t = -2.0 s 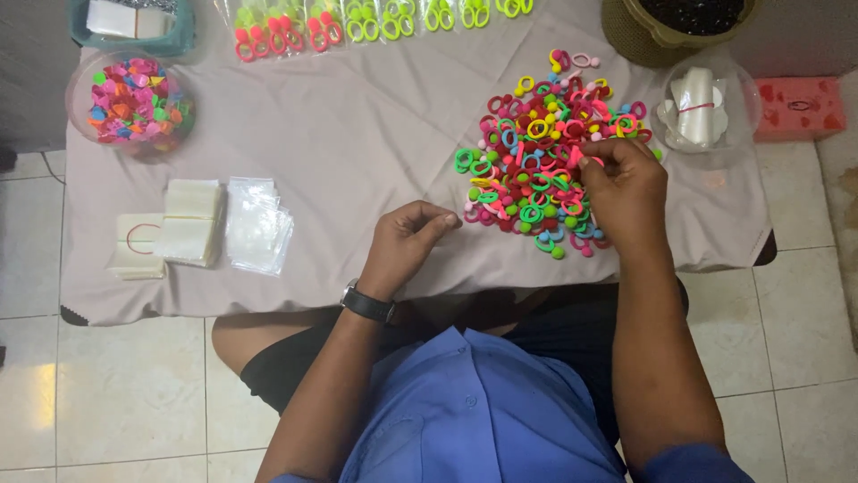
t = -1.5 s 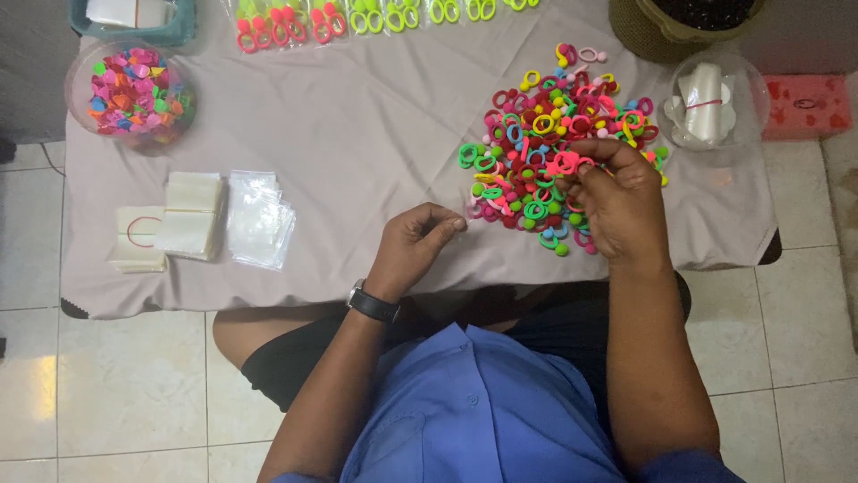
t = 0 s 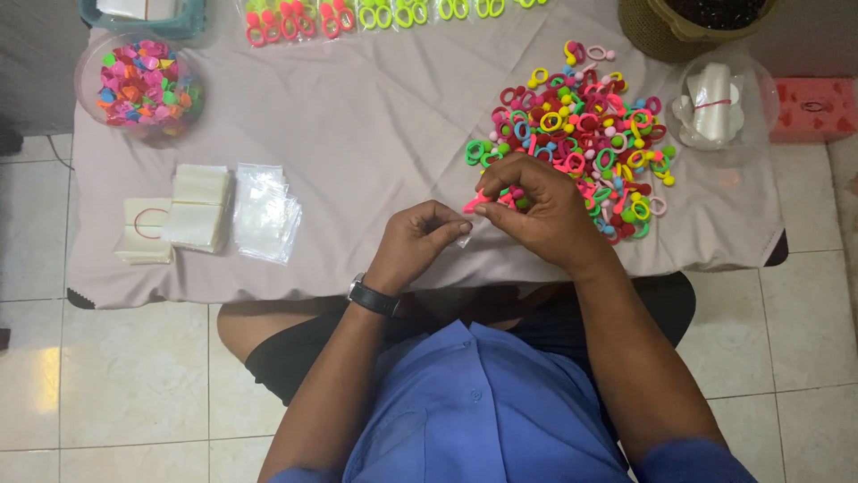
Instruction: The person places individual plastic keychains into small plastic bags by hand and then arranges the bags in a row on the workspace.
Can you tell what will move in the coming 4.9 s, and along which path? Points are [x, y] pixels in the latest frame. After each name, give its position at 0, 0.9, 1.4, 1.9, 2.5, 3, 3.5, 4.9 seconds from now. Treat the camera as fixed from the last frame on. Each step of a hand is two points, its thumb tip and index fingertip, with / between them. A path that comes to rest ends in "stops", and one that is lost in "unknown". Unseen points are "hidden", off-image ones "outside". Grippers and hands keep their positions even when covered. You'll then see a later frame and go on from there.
pink ring keychain with ball: [477, 204] [485, 196] [487, 198] [492, 192] [471, 203] [465, 208] [457, 215] [441, 221]
left hand: [470, 224]/[465, 222] [471, 225]/[465, 223] [468, 218]/[462, 214] [458, 211]/[462, 211] [461, 217]/[463, 207] [469, 222]/[467, 209] [462, 222]/[461, 202] [455, 234]/[458, 197]
right hand: [479, 206]/[486, 193] [488, 194]/[497, 178] [491, 198]/[499, 191] [493, 194]/[501, 177] [474, 210]/[476, 190] [467, 210]/[473, 196] [459, 225]/[461, 213] [459, 219]/[452, 214]

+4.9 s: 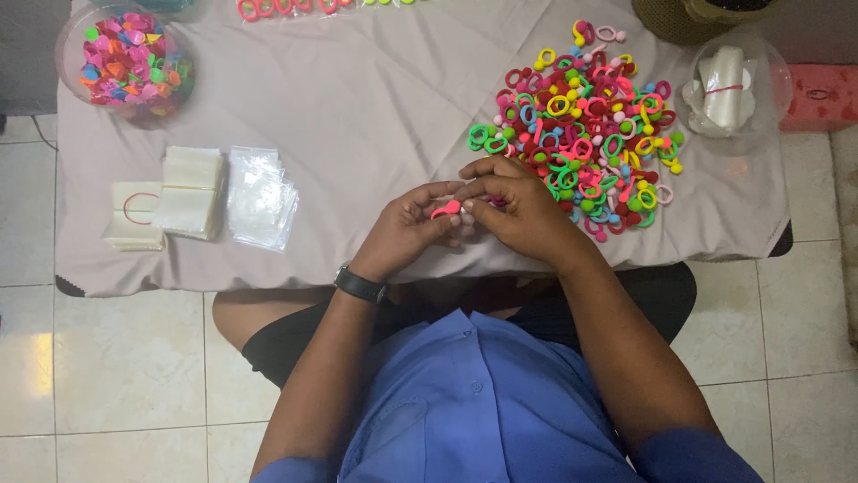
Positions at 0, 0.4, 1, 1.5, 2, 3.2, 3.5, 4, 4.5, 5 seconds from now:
pink ring keychain with ball: [446, 209] [441, 199] [428, 172] [432, 180] [449, 197] [443, 195] [443, 199] [438, 190] [372, 64] outside
pink ring keychain with ball: hidden hidden hidden [563, 152] [494, 165] [458, 211] [455, 212] [456, 194] [390, 63] outside
small clear plastic bag: [457, 215] [455, 205] [435, 179] [441, 185] [458, 200] [455, 203] [454, 205] [450, 188] [381, 49] outside
left hand: [462, 223]/[464, 184] [458, 209]/[463, 183] [437, 176]/[441, 161] [442, 184]/[443, 166] [461, 205]/[464, 179] [452, 202]/[459, 177] [454, 210]/[457, 177] [455, 205]/[456, 179] [390, 73]/[380, 63] [389, 11]/outside
right hand: [466, 207]/[459, 202] [486, 197]/[473, 177] [591, 140]/[595, 121] [563, 155]/[560, 137] [502, 171]/[504, 153] [472, 216]/[464, 199] [464, 210]/[459, 201] [471, 188]/[460, 169] [460, 237]/[451, 227] [471, 226]/[458, 212]

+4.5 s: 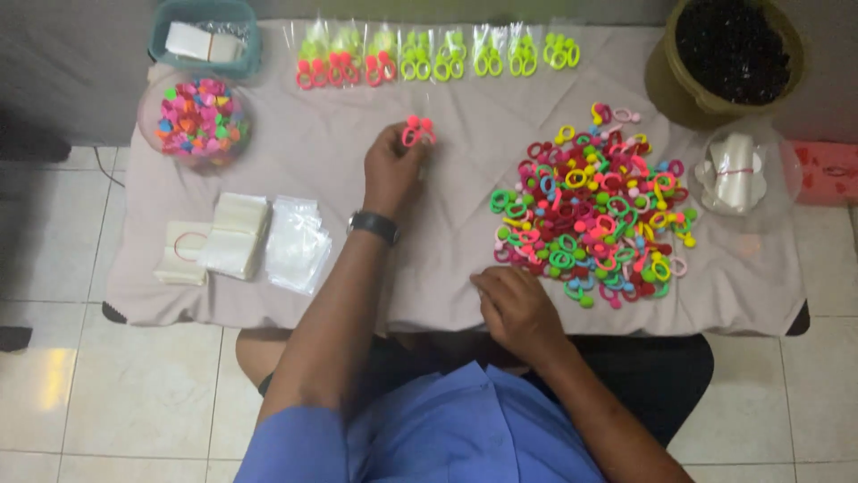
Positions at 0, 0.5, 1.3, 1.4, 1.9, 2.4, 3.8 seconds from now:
pink ring keychain with ball: [410, 130] [409, 67] stops
pink ring keychain with ball: [426, 130] [424, 69] stops
small clear plastic bag: [420, 118] [419, 50] [414, 65] stops
small clear plastic bag: hidden hidden hidden [295, 221] [303, 236] [425, 269] [486, 297]
left hand: [426, 140]/[417, 130] [429, 87]/[408, 61] [390, 212]/[382, 188] [350, 244]/[337, 221] [309, 250]/[302, 237] [404, 250]/[401, 242] [480, 275]/[479, 287]
right hand: [481, 292]/[472, 282] [491, 283]/[480, 268] [494, 275]/[489, 256] [505, 269]/[502, 251] [540, 262]/[535, 251] [475, 285]/[471, 262] [498, 273]/[497, 274]

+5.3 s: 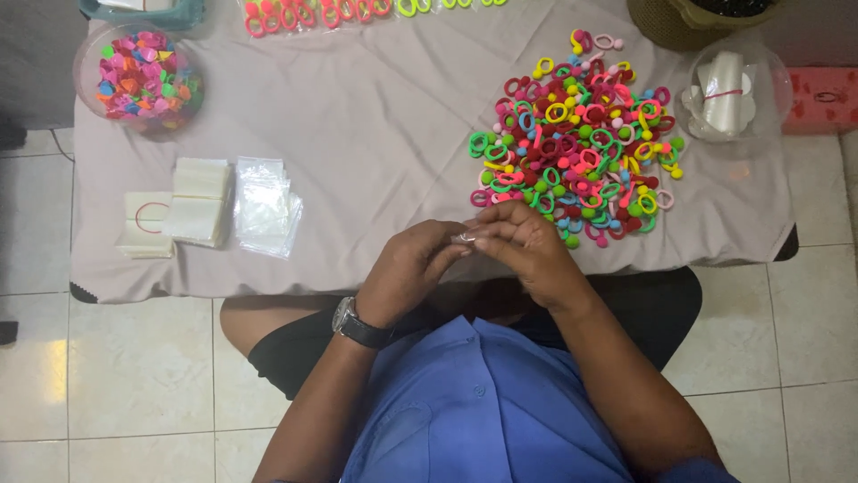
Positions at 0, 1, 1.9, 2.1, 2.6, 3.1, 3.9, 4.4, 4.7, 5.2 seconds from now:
small clear plastic bag: [464, 241] [464, 244] [468, 234] [473, 227] [434, 194] [429, 187] [429, 186] [435, 188] [443, 187] [451, 182]
pink ring keychain with ball: hidden hidden hidden hidden [512, 184] [510, 183] [529, 185] [533, 175] [525, 162] [483, 165]
left hand: [474, 242]/[469, 228] [461, 230]/[459, 236] [465, 243]/[461, 208] [476, 255]/[472, 201] [449, 199]/[429, 158] [446, 186]/[421, 149] [447, 188]/[422, 153] [453, 192]/[428, 154] [459, 197]/[438, 156] [463, 204]/[442, 157]
right hand: [476, 241]/[478, 215] [474, 237]/[486, 221] [480, 234]/[468, 239] [486, 226]/[469, 226] [505, 211]/[507, 190] [518, 208]/[514, 196] [531, 194]/[537, 176] [531, 179]/[532, 162] [527, 171]/[532, 148] [484, 177]/[486, 156]

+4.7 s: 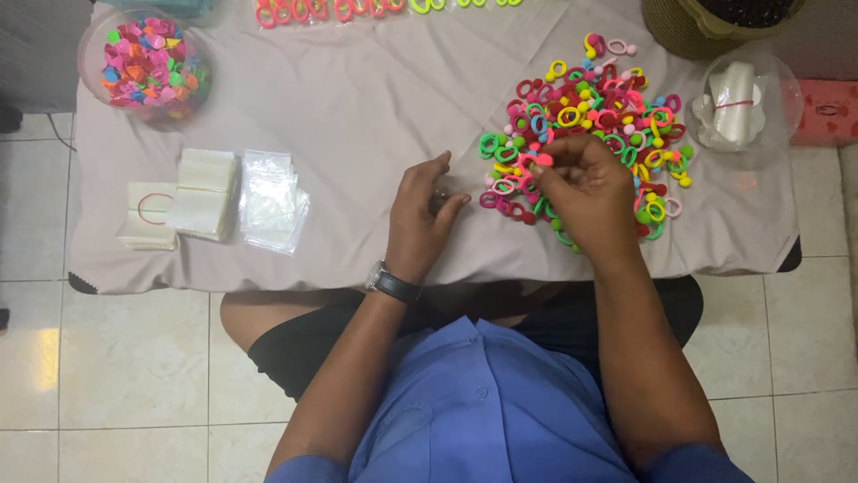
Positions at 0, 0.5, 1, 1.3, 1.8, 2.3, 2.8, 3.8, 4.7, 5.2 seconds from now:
small clear plastic bag: [452, 184] [460, 179] [462, 174] [491, 159] [500, 159] [499, 165] [496, 172] [440, 170] [451, 161] [459, 171]
pink ring keychain with ball: [536, 161] [494, 163] [484, 167] [492, 168] [488, 167] [482, 174] [480, 173] [433, 161] [443, 154] [452, 168]
left hand: [467, 195]/[447, 152] [472, 201]/[452, 153] [475, 197]/[455, 147] [488, 189]/[474, 130] [497, 182]/[487, 135] [489, 190]/[484, 150] [485, 188]/[478, 149] [447, 171]/[432, 144] [454, 162]/[448, 139] [464, 180]/[458, 156]
right hand: [538, 170]/[544, 147] [494, 175]/[497, 154] [484, 178]/[483, 158] [496, 172]/[492, 155] [503, 176]/[505, 154] [503, 173]/[505, 155] [501, 171]/[500, 161] [573, 167]/[572, 151] [611, 157]/[614, 140] [603, 160]/[599, 141]

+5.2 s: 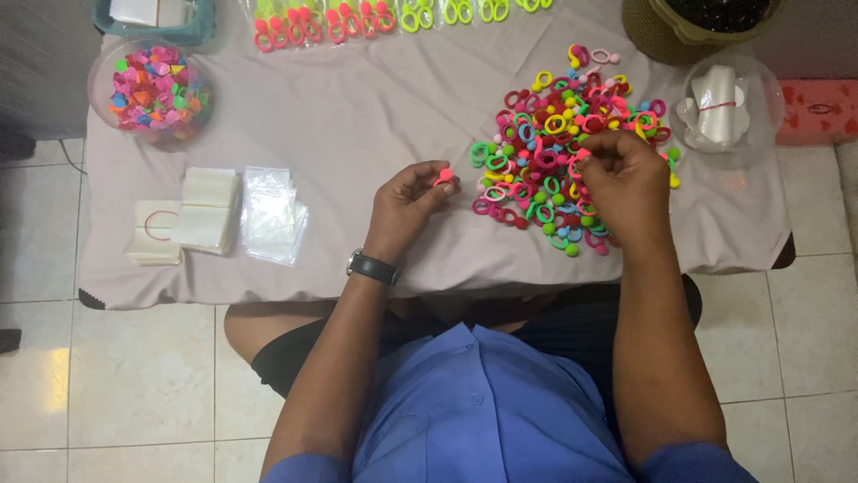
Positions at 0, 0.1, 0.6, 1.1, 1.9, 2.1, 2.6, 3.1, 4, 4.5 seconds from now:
small clear plastic bag: [450, 180] [450, 181] [458, 185] [465, 188] [460, 190] [458, 186] [455, 192] [452, 190] [428, 39] [404, 10]
pink ring keychain with ball: [444, 177] [442, 177] [449, 184] [452, 185] [449, 185] [446, 180] [447, 190] [442, 188] [419, 43] [399, 21]
pink ring keychain with ball: [579, 161] [581, 161] [482, 158] [471, 182] [471, 193] [465, 190] [459, 201] [456, 198] [435, 39] [413, 14]
left hand: [455, 187]/[449, 165] [455, 188]/[449, 166] [458, 195]/[453, 171] [457, 195]/[455, 175] [453, 193]/[454, 175] [448, 188]/[448, 170] [449, 190]/[448, 170] [448, 191]/[446, 167] [418, 173]/[405, 143] [417, 171]/[410, 140]
right hand: [589, 164]/[584, 146] [593, 163]/[588, 143] [494, 161]/[487, 146] [474, 193]/[466, 174] [469, 202]/[464, 186] [473, 197]/[470, 175] [473, 194]/[464, 186] [472, 190]/[464, 182] [446, 45]/[440, 32] [410, 49]/[413, 22]

